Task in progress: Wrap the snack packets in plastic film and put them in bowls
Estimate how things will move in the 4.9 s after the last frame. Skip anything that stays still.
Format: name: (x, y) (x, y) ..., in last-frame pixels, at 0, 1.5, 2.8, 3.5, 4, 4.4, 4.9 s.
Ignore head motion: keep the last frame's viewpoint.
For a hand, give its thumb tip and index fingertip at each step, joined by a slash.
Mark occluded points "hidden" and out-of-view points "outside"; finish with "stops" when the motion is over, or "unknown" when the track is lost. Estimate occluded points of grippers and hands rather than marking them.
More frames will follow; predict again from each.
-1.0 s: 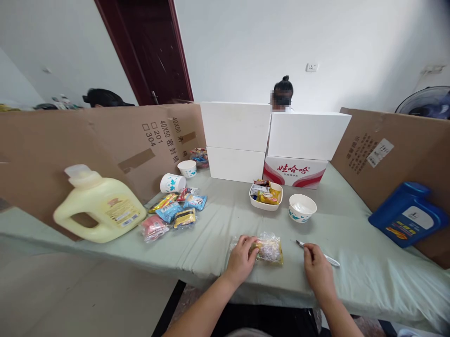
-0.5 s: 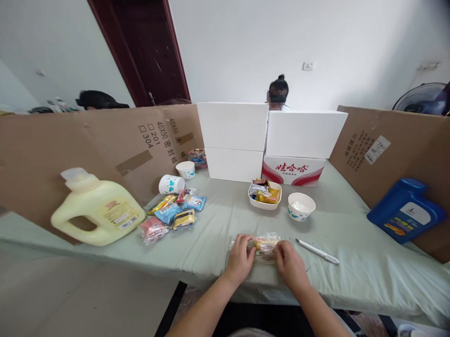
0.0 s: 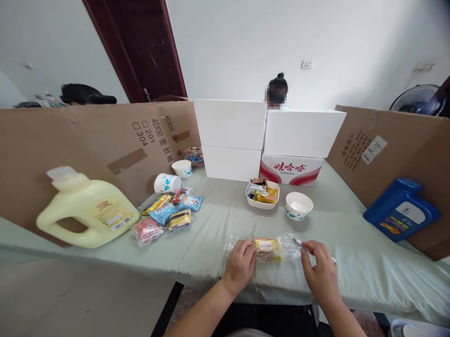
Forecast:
yellow snack packet: (266, 246) (264, 247) (275, 182) stops
clear plastic film: (269, 248) (265, 264) (259, 248) (261, 262) (256, 261) (259, 255) (260, 265)
left hand: (253, 252)/(258, 252) (251, 237)/(260, 234) (281, 185)/(281, 181) (247, 269)/(254, 246) (256, 244)/(258, 226) (225, 272)/(234, 265) (222, 279)/(227, 282)
right hand: (303, 250)/(300, 245) (284, 246)/(280, 243) (286, 247)/(279, 243) (292, 240)/(287, 233) (259, 252)/(268, 228) (294, 286)/(288, 259) (300, 301)/(292, 298)

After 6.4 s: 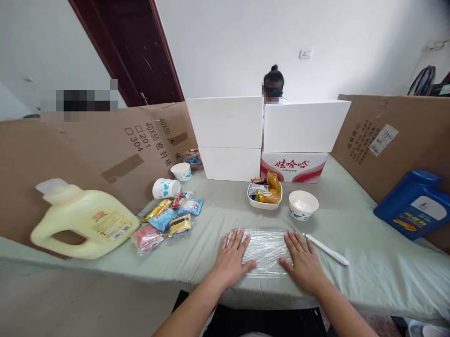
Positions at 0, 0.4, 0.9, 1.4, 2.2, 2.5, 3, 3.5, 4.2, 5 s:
clear plastic film: (266, 253) (262, 256) (264, 263) (266, 255) (267, 261) (284, 274) (278, 262) (275, 261) (275, 263) (273, 278)
left hand: (253, 262)/(249, 236) (234, 289)/(239, 265) (227, 257)/(230, 261) (234, 242)/(233, 236) (247, 262)/(247, 251) (274, 279)/(277, 265) (263, 281)/(274, 260) (270, 289)/(277, 283) (266, 274)/(269, 270) (264, 278)/(271, 282)
right hand: (281, 257)/(285, 236) (292, 295)/(288, 271) (304, 272)/(299, 271) (299, 251)/(301, 244) (300, 298)/(297, 275) (308, 327)/(301, 327) (277, 247)/(272, 245) (275, 237)/(272, 228) (277, 245)/(274, 234) (280, 304)/(271, 303)

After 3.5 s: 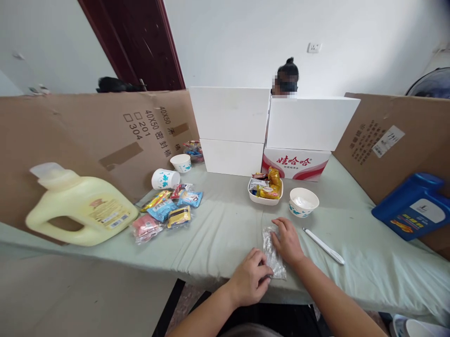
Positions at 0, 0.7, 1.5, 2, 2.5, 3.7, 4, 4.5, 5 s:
clear plastic film: (274, 255) (274, 257) (271, 272) (262, 258) (261, 253) (301, 191) (298, 200) (304, 204) (304, 204)
blue and yellow snack packet: (179, 216) (179, 216) (179, 216) (179, 216) (179, 216) (179, 216) (179, 216) (181, 216) (221, 223)
clear plastic film: (179, 219) (179, 219) (179, 219) (179, 219) (179, 219) (179, 219) (179, 219) (182, 219) (222, 226)
left hand: (268, 281)/(274, 276) (264, 267)/(268, 263) (263, 271)/(269, 275) (253, 266)/(262, 272) (257, 266)/(265, 265) (252, 259)/(260, 261) (253, 263)/(259, 262) (184, 220)/(192, 206) (221, 233)/(223, 219)
right hand: (274, 232)/(272, 223) (276, 240)/(273, 229) (277, 296)/(268, 295) (266, 250)/(264, 252) (262, 249)/(264, 253) (304, 195)/(301, 196) (293, 198)/(297, 206) unknown

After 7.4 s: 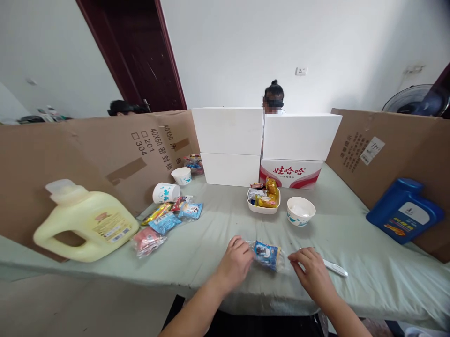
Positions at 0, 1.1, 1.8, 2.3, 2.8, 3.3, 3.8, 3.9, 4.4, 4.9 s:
blue and yellow snack packet: (266, 254) (265, 251) (272, 193) (266, 191) stops
clear plastic film: (271, 257) (261, 260) (261, 260) (261, 264) (265, 266) (264, 255) (263, 253) (263, 252) (266, 254) (257, 255)
left hand: (250, 257)/(256, 258) (263, 261)/(271, 240) (276, 198)/(278, 193) (238, 229)/(240, 223) (222, 294)/(232, 298) (226, 243)/(224, 231) (228, 240)/(226, 234) (230, 240)/(228, 234) (263, 261)/(265, 241) (222, 259)/(225, 245)
right hand: (293, 260)/(288, 259) (281, 269)/(280, 250) (281, 268)/(280, 250) (284, 267)/(282, 253) (311, 306)/(297, 292) (299, 259)/(298, 245) (296, 255)/(294, 244) (295, 255)/(294, 244) (261, 266)/(265, 241) (288, 299)/(285, 263)

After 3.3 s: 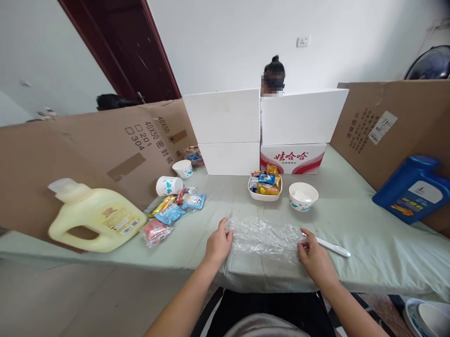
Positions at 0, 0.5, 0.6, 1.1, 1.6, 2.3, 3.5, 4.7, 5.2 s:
clear plastic film: (264, 242) (263, 240) (263, 239) (266, 240) (257, 242) (265, 247) (266, 246) (274, 242) (275, 242)
left hand: (229, 231)/(226, 220) (231, 228)/(229, 223) (233, 228)/(230, 223) (265, 246)/(267, 228) (226, 246)/(228, 233) (226, 246)/(227, 250) (252, 246)/(251, 233) (271, 273)/(281, 265) (272, 241)/(276, 239)
right hand: (301, 243)/(300, 230) (298, 239)/(296, 229) (298, 239)/(296, 229) (264, 251)/(267, 228) (291, 280)/(287, 248) (304, 260)/(300, 262) (295, 281)/(289, 255) (277, 228)/(276, 222) (284, 229)/(281, 217)

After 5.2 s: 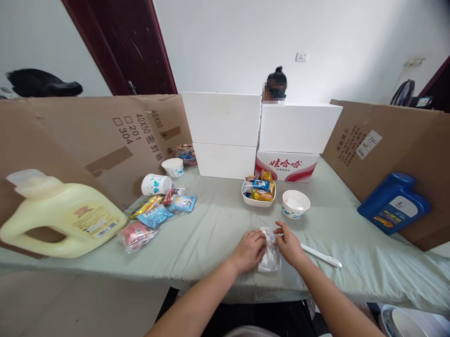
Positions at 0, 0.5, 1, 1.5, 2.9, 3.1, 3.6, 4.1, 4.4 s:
clear plastic film: (270, 250) (271, 251) (272, 253) (273, 263) (273, 249) (267, 245) (286, 213) (292, 202) (296, 205)
left hand: (264, 248)/(269, 247) (266, 251)/(275, 244) (268, 256)/(275, 245) (272, 267)/(276, 247) (267, 253)/(265, 253) (265, 252)/(267, 249) (255, 241)/(261, 241) (255, 242)/(261, 241) (249, 236)/(254, 231)
right hand: (277, 236)/(274, 223) (284, 266)/(282, 268) (277, 295)/(270, 272) (274, 291)/(266, 287) (280, 235)/(282, 237) (274, 243)/(269, 239) (291, 216)/(285, 216) (289, 199)/(289, 200) (298, 243)/(298, 237)

